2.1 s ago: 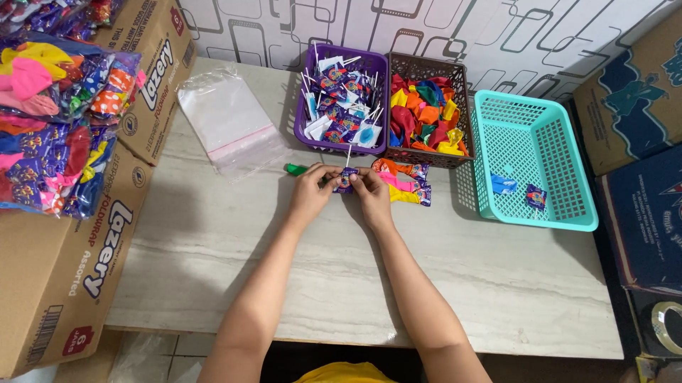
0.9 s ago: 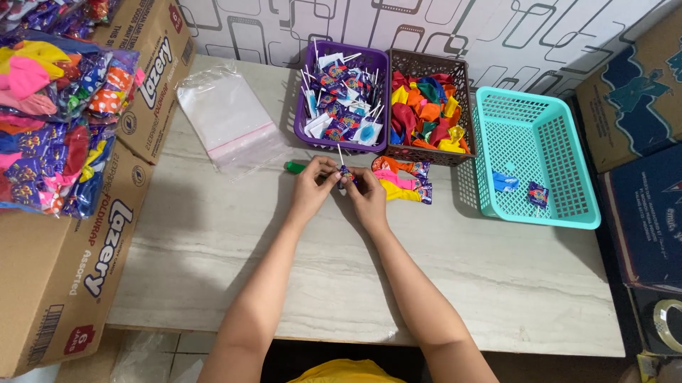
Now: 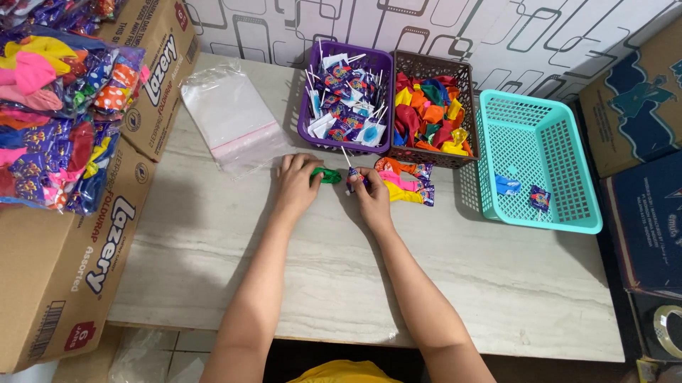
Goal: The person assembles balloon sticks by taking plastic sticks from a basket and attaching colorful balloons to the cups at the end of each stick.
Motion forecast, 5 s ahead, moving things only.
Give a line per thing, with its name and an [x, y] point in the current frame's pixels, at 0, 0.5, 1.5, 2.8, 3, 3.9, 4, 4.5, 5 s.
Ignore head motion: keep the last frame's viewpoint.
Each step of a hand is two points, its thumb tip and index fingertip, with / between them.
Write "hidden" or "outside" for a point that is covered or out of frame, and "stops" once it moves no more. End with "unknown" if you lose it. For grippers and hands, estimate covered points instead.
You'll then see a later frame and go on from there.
green balloon: [325, 176] [323, 168] [308, 155] [313, 150] [317, 151] [336, 160] [336, 160] [339, 159] [341, 157]
purple-wrapped lollipop with white stick: [353, 173] [354, 174] [347, 180] [341, 183] [342, 183] [346, 183] stops
left hand: [321, 176]/[322, 166] [321, 171]/[315, 171] [315, 159]/[305, 142] [319, 159]/[304, 138] [323, 161]/[308, 139] [339, 176]/[330, 146] [339, 175]/[330, 145] [343, 177]/[331, 147] [343, 174]/[343, 170]
right hand: [354, 176]/[352, 172] [355, 176]/[354, 172] [346, 183]/[347, 179] [340, 188]/[342, 183] [340, 188]/[342, 184] [343, 183]/[345, 178] [342, 183]/[346, 176] [345, 181]/[349, 169] [351, 177]/[352, 168]

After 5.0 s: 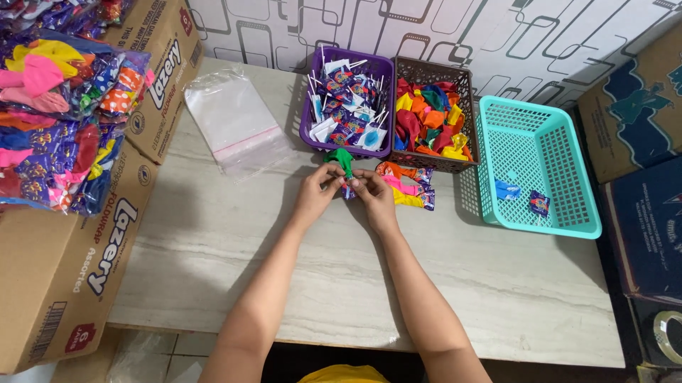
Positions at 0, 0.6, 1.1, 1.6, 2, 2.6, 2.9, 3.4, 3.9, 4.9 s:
green balloon: [342, 161] [342, 163] [344, 165] [346, 163] [347, 162] [351, 154] [353, 155] [357, 155] [354, 154] [347, 154]
left hand: [344, 178]/[344, 173] [343, 182]/[344, 178] [341, 182]/[343, 184] [346, 186]/[344, 183] [349, 194]/[346, 182] stops

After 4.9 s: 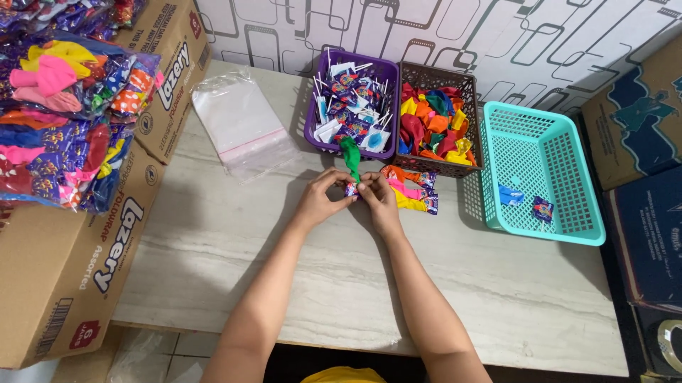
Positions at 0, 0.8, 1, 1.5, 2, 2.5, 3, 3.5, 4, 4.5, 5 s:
green balloon: [352, 156] [334, 177] [335, 177] [354, 176] [400, 183] [410, 175] [411, 176] [411, 177] [413, 176] stops
purple-wrapped lollipop with white stick: [352, 188] [363, 189] [365, 187] [389, 174] [432, 183] stops
left hand: [355, 199]/[354, 182] [331, 173]/[333, 167] [332, 173]/[335, 165] [336, 171]/[337, 166] [374, 183]/[378, 177] [389, 179]/[395, 166] [393, 188]/[399, 180] [390, 188]/[395, 180] [390, 184]/[396, 179] [390, 179]/[398, 174] [406, 129]/[418, 124]
right hand: [361, 184]/[362, 179] [353, 193]/[355, 180] [355, 191]/[359, 177] [384, 180]/[395, 164] [429, 187]/[446, 186] [436, 189]/[453, 177] [437, 190]/[447, 185] [439, 190]/[448, 186] [440, 188]/[443, 188] [442, 188]/[442, 189] [431, 143]/[430, 141]

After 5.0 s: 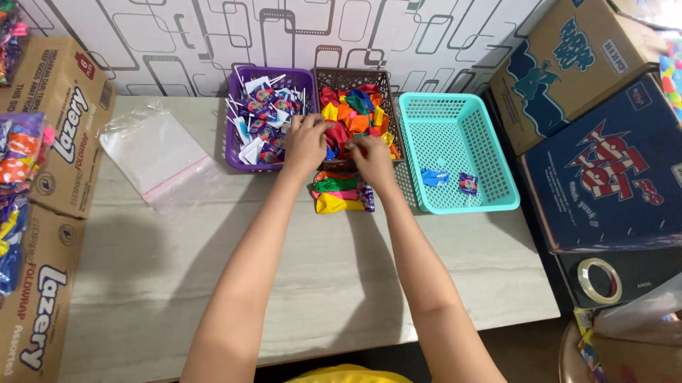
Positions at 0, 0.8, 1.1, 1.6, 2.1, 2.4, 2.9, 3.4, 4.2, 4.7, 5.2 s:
red balloon: [338, 136] [312, 152] [265, 195] [231, 208] [224, 203] stops
purple-wrapped lollipop with white stick: hidden hidden hidden hidden hidden hidden [260, 112] [267, 133] [269, 195] [276, 200] [274, 202]
left hand: [323, 137]/[333, 129] [305, 150]/[295, 141] [251, 192]/[248, 186] [215, 190]/[215, 182] [231, 126]/[233, 114] [236, 119]/[243, 104] [241, 111]/[240, 112] [248, 126]/[240, 123] [264, 202]/[262, 199] [268, 204]/[261, 194] [271, 204]/[269, 197]
right hand: [349, 146]/[347, 144] [333, 154]/[334, 148] [290, 194]/[290, 185] [282, 172]/[282, 167] [267, 129]/[257, 113] [262, 125]/[260, 99] [272, 115]/[272, 110] [274, 133]/[278, 128] [278, 220]/[271, 205] [280, 207]/[286, 195] [279, 208]/[279, 196]

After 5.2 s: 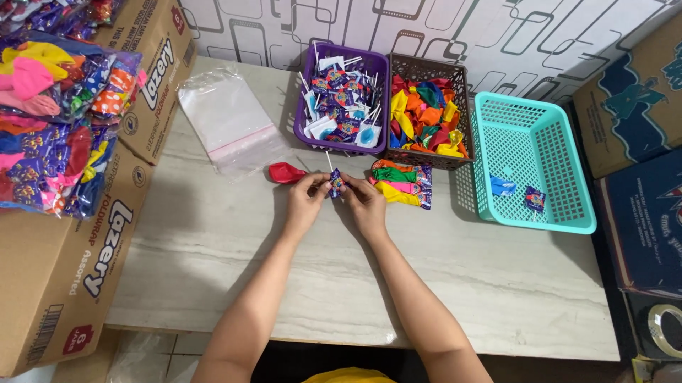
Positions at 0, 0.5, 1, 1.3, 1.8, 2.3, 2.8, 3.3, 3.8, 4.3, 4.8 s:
red balloon: [287, 172] [287, 172] [290, 173] [294, 175] [311, 177] [328, 165] [336, 162] [339, 165] [344, 166] stops
purple-wrapped lollipop with white stick: [336, 181] [342, 185] [351, 184] [350, 189] [350, 193] [349, 192] [346, 196] [345, 197] [348, 195] [347, 195] [342, 195]
left hand: [332, 183]/[331, 176] [329, 183]/[328, 177] [307, 186]/[312, 175] [315, 187]/[314, 179] [325, 188]/[329, 181] [329, 185]/[340, 172] [337, 187]/[343, 180] [339, 191]/[339, 185] [349, 207]/[343, 184] [352, 211]/[343, 185] [349, 205]/[340, 183]
right hand: [341, 188]/[343, 176] [340, 188]/[344, 181] [348, 187]/[351, 184] [343, 191]/[347, 188] [341, 194]/[346, 191] [345, 188]/[348, 183] [346, 189]/[348, 185] [346, 190]/[351, 180] [352, 182]/[354, 183] [352, 185]/[349, 186] [352, 185]/[347, 188]

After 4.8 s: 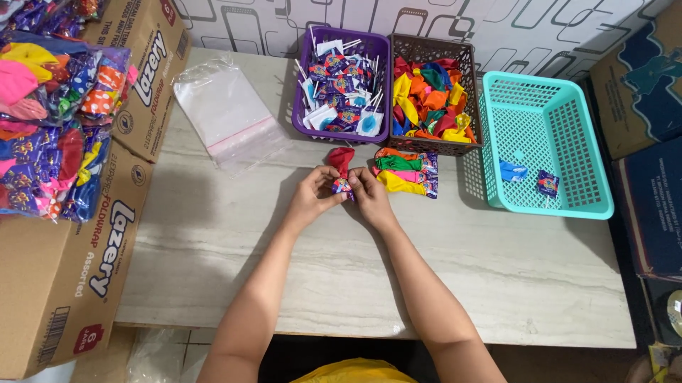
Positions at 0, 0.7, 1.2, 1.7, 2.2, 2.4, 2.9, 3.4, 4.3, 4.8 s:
red balloon: [341, 160] [344, 159] [339, 159] [336, 157] [332, 158] [331, 157] [327, 158] [321, 176] [337, 173] [407, 176]
purple-wrapped lollipop with white stick: [342, 186] [342, 187] [343, 189] [343, 188] [343, 186] [344, 184] [349, 185] [351, 189] [381, 169] [440, 179]
left hand: [349, 197]/[339, 173] [346, 201]/[338, 178] [341, 185]/[339, 176] [336, 182]/[337, 179] [333, 179]/[335, 180] [334, 179]/[336, 181] [324, 171]/[307, 154] [320, 169]/[322, 163] [326, 174]/[323, 158] [387, 175]/[396, 165]
right hand: [352, 176]/[347, 179] [352, 181]/[351, 183] [347, 184]/[346, 177] [345, 190]/[346, 178] [345, 186]/[345, 177] [346, 183]/[347, 175] [347, 183]/[347, 174] [342, 189]/[340, 178] [376, 176]/[388, 157] [437, 183]/[445, 184]

